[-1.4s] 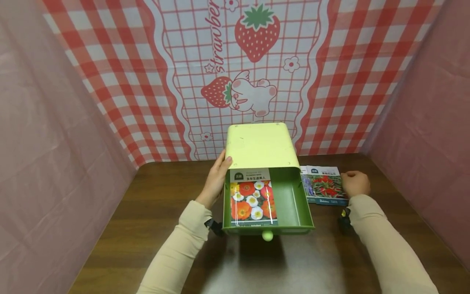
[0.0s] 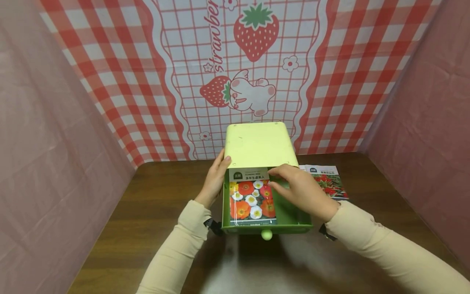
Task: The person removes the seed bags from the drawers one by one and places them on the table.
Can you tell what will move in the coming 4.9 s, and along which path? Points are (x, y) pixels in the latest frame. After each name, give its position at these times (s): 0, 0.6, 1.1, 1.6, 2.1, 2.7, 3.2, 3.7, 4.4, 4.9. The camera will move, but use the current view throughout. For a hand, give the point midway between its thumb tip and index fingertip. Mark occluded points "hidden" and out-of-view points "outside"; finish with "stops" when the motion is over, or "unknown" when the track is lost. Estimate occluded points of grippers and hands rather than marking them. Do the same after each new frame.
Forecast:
red and white poppy seed packet: (252, 198) (252, 198) (250, 198) (249, 198) (250, 198) (250, 197) (250, 196) (253, 194) (259, 195) (262, 195)
right hand: (273, 180) (264, 192) (261, 196) (260, 194) (262, 185) (272, 183) (271, 193) (274, 188) (280, 187) (284, 187)

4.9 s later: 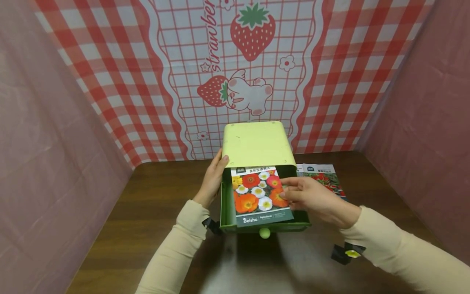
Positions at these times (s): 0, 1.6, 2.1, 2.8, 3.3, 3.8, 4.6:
red and white poppy seed packet: (260, 194) (308, 153) (335, 160) (347, 164) (352, 178) (351, 179) (349, 182)
right hand: (281, 186) (336, 156) unknown

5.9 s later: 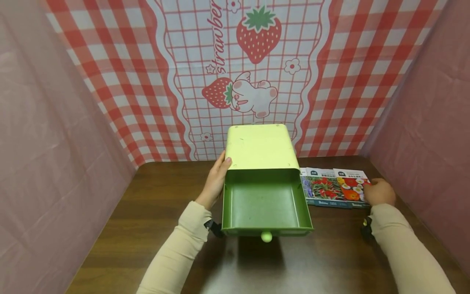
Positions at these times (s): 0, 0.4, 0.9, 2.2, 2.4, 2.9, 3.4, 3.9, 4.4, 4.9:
green drawer with round knob: (267, 205) (267, 205) (267, 205) (267, 205) (267, 205) (267, 205) (266, 205) (266, 201) (265, 192) (264, 182)
right hand: (371, 182) (347, 164) (316, 165) (271, 253) (272, 252) (268, 241) (264, 235) (264, 224) (264, 207) (263, 188)

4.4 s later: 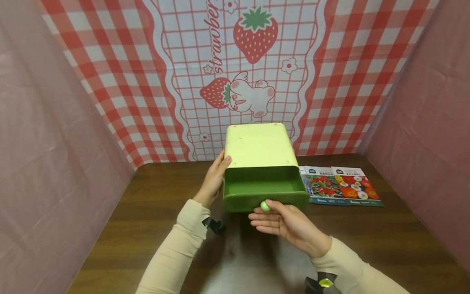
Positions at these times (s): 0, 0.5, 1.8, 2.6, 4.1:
green drawer with round knob: (264, 190) (262, 181) (262, 173) stops
green drawer with round knob: hidden (243, 195) (243, 195) (261, 190) (265, 200)
right hand: (264, 205) (262, 187) (260, 176) (262, 196) (266, 211)

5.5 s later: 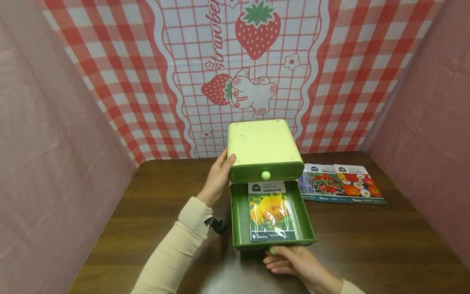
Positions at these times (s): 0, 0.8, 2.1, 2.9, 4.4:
yellow sunflower seed packet: (270, 212) (270, 212) (270, 212) (268, 212) (256, 215)
right hand: (273, 249) (277, 257) (276, 200) (273, 204) (267, 198)

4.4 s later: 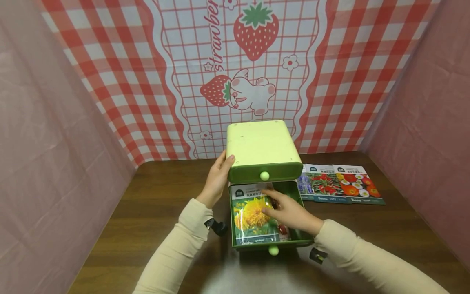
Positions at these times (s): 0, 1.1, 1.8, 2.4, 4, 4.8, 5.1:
yellow sunflower seed packet: (254, 215) (254, 215) (255, 213) (262, 213) (336, 181) (320, 210) (320, 216)
right hand: (266, 198) (273, 199) (273, 207) (281, 206) (351, 179) (334, 206) (330, 213)

